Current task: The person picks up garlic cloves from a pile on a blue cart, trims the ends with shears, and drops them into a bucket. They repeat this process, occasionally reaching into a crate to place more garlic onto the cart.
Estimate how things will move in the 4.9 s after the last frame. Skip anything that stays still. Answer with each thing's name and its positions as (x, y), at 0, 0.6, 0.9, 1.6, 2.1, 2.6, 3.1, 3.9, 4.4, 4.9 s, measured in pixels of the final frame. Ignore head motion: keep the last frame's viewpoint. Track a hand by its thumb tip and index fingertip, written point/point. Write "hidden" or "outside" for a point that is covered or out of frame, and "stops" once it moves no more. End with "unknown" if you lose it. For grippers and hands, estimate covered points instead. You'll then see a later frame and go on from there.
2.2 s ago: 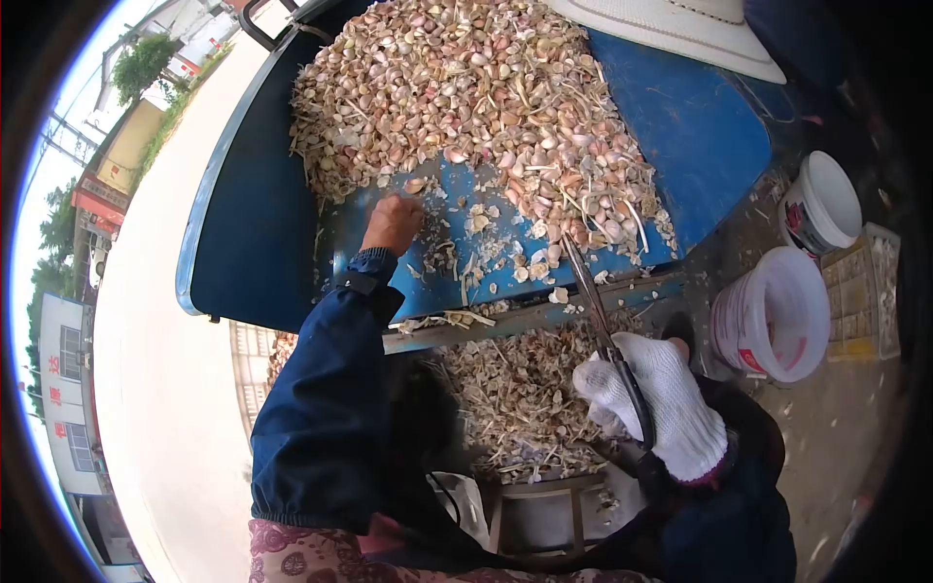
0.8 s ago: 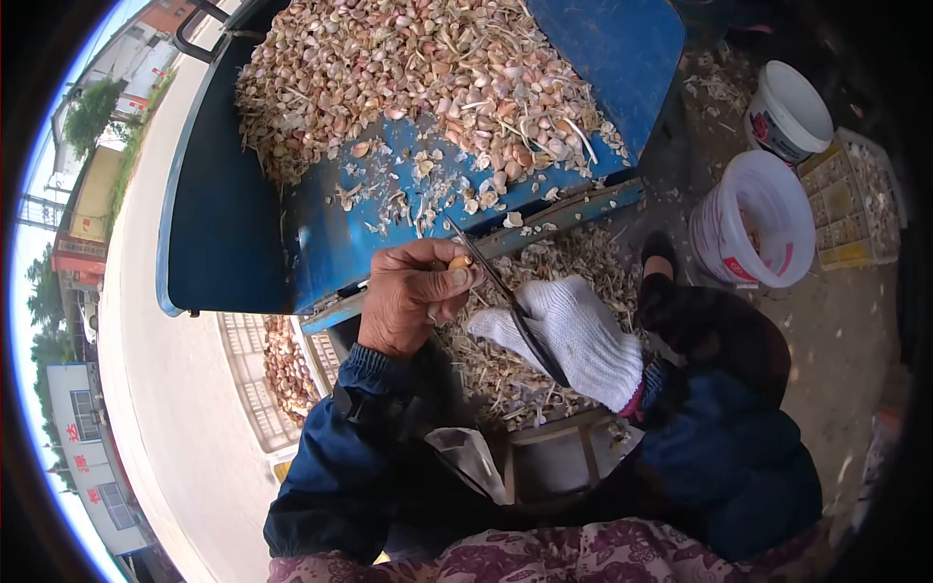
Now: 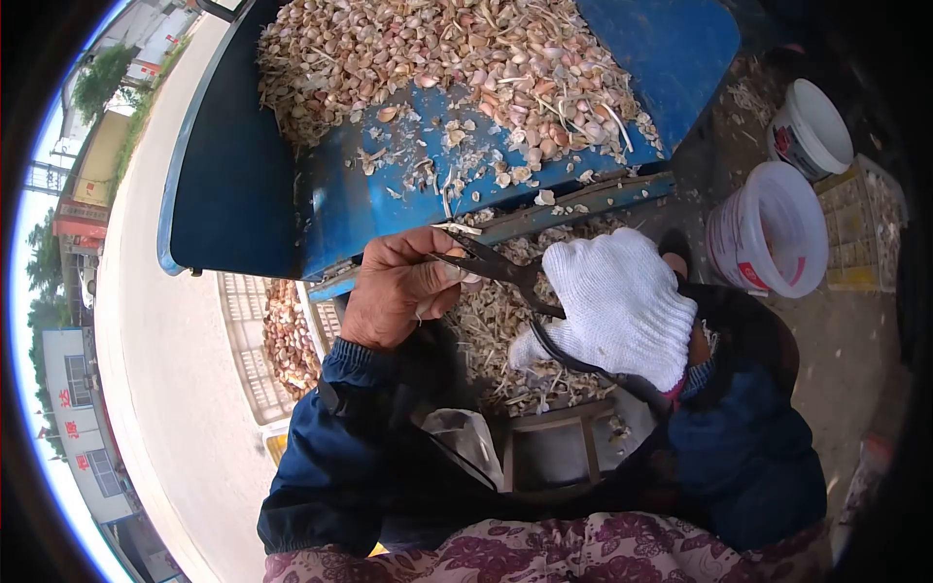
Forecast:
dark metal shears: (522, 280) (517, 279) (521, 274) (530, 291) (570, 232) (605, 213) (610, 230) (563, 257) (566, 265) (583, 265)
tan garlic cloves: (455, 267) (461, 277) (469, 273) (482, 288) hidden hidden hidden hidden hidden hidden
pale garlic clove: hidden hidden hidden hidden hidden hidden (424, 140) (487, 218) (500, 230) (514, 232)
left hand: (459, 266)/(458, 255) (458, 243)/(466, 228) (457, 246)/(471, 236) (473, 266)/(489, 259) (261, 305)/(250, 300) (380, 99)/(366, 113) (436, 147)/(418, 142) (512, 243)/(509, 234) (524, 253)/(518, 244) (540, 262)/(544, 255)
right hand: (525, 354)/(577, 281) (518, 362)/(571, 291) (518, 345)/(573, 285) (497, 316)/(542, 311) (524, 242)/(574, 248) (560, 243)/(619, 251) (581, 257)/(630, 264) (550, 320)/(607, 266) (555, 331)/(611, 276) (552, 293)/(578, 328)

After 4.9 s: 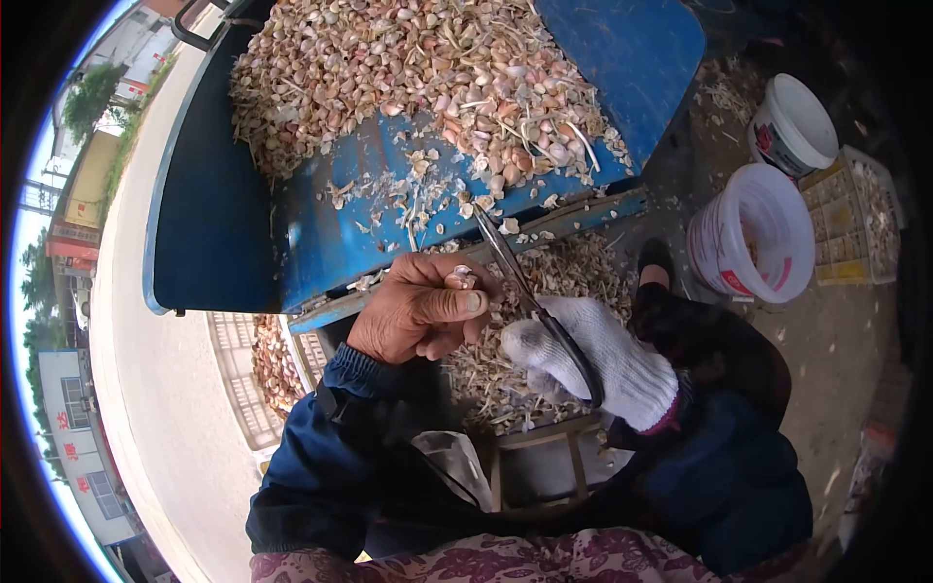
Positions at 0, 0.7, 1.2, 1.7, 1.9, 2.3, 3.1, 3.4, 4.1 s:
dark metal shears: (534, 306) (603, 256) (592, 275) (531, 265) (517, 278) (527, 298) (563, 276) (553, 292) (514, 293)
pinkish garlic clove: hidden hidden (405, 166) (424, 209) (433, 232) (444, 257) hidden hidden hidden
pale pink garlic clove: hidden hidden hidden (406, 164) (406, 164) (406, 164) hidden hidden (442, 235)
left hand: (488, 307)/(495, 297) (389, 95)/(379, 106) (406, 172)/(402, 161) (438, 221)/(433, 207) (445, 251)/(445, 231) (466, 280)/(456, 258) (412, 165)/(413, 168) (397, 177)/(389, 171) (437, 238)/(441, 221)
right hand: (497, 340)/(534, 366) (579, 283)/(575, 317) (564, 299)/(575, 350) (509, 330)/(577, 293) (507, 350)/(572, 290) (512, 346)/(573, 313) (543, 307)/(555, 339) (528, 321)/(546, 351) (491, 344)/(549, 326)

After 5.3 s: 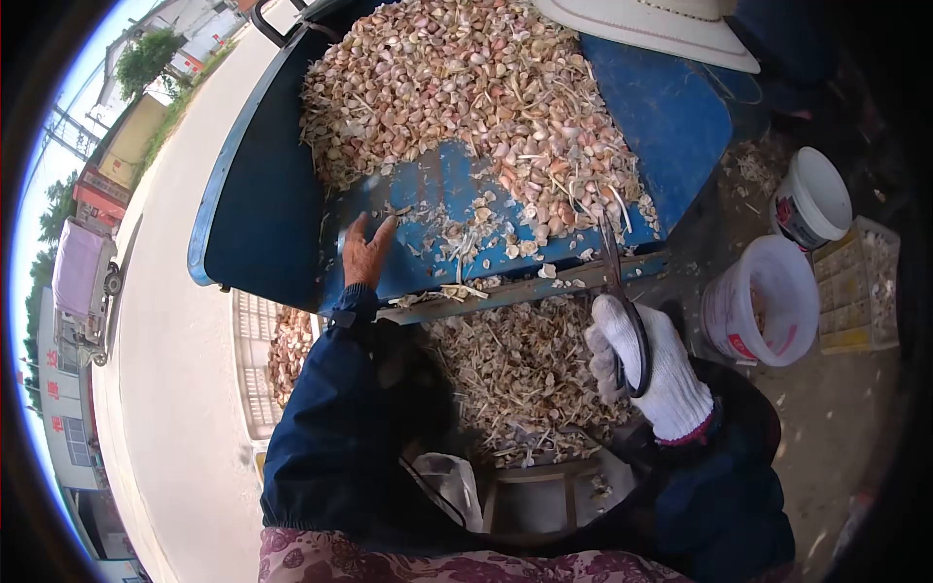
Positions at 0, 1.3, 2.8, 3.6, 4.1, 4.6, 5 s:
dark metal shears: (618, 294) (743, 278) (593, 328) (587, 344) (611, 328) (623, 371) (617, 359)
pale garlic clove: hidden hidden (516, 258) (538, 282) hidden hidden hidden
left hand: (390, 222)/(364, 213) (575, 241)/(590, 199) (510, 264)/(516, 252) (543, 283)/(544, 278) (473, 239)/(475, 240) (504, 238)/(502, 224) (504, 232)/(499, 217)
right hand: (599, 301)/(613, 344) (740, 266)/(707, 316) (568, 366)/(615, 362) (559, 378)/(606, 372) (587, 334)/(596, 372) (602, 319)/(599, 359) (606, 353)/(593, 311)

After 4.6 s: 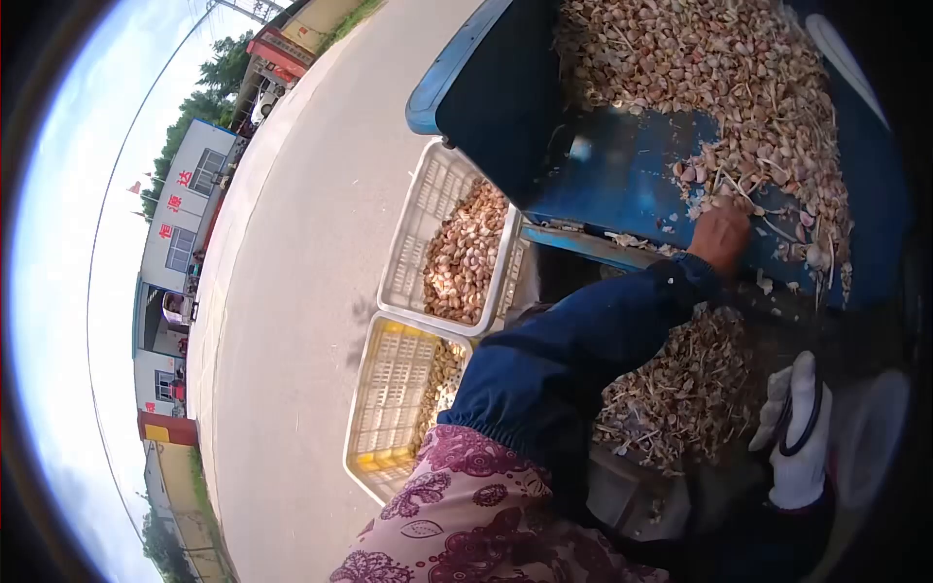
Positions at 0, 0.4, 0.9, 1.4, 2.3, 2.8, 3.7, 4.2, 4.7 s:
dark metal shears: (799, 408) (792, 396) (787, 395) (771, 352) (786, 371) (775, 386) (801, 363) (769, 347) (762, 374)
small garlic clove: hidden hidden hidden (758, 272) (778, 304) (774, 322) hidden hidden hidden
tan garlic clove: hidden hidden hidden hidden hidden hidden hidden (749, 272) (755, 294)
left hand: (737, 230)/(739, 216) (736, 225)/(736, 208) (744, 222)/(742, 218) (764, 277)/(760, 273) (775, 309)/(777, 297) (771, 337)/(774, 320) (713, 223)/(720, 214) (755, 283)/(754, 264) (753, 311)/(760, 290)
right hand: (811, 350)/(785, 386) (788, 385)/(795, 340) (774, 369)/(788, 347) (744, 373)/(770, 388) (754, 395)/(788, 409) (756, 387)/(755, 415) (787, 363)/(771, 405) (740, 374)/(771, 387) (740, 388)/(758, 412)

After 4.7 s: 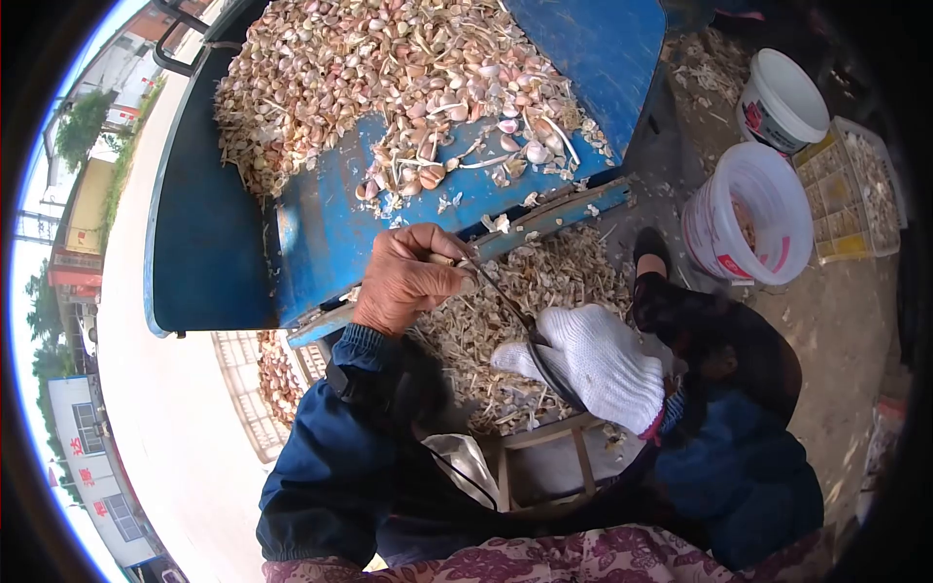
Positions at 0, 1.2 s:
dark metal shears: (528, 326) (552, 274)
left hand: (467, 284)/(463, 257) (402, 196)/(399, 197)
right hand: (503, 367)/(561, 355) (530, 290)/(556, 338)

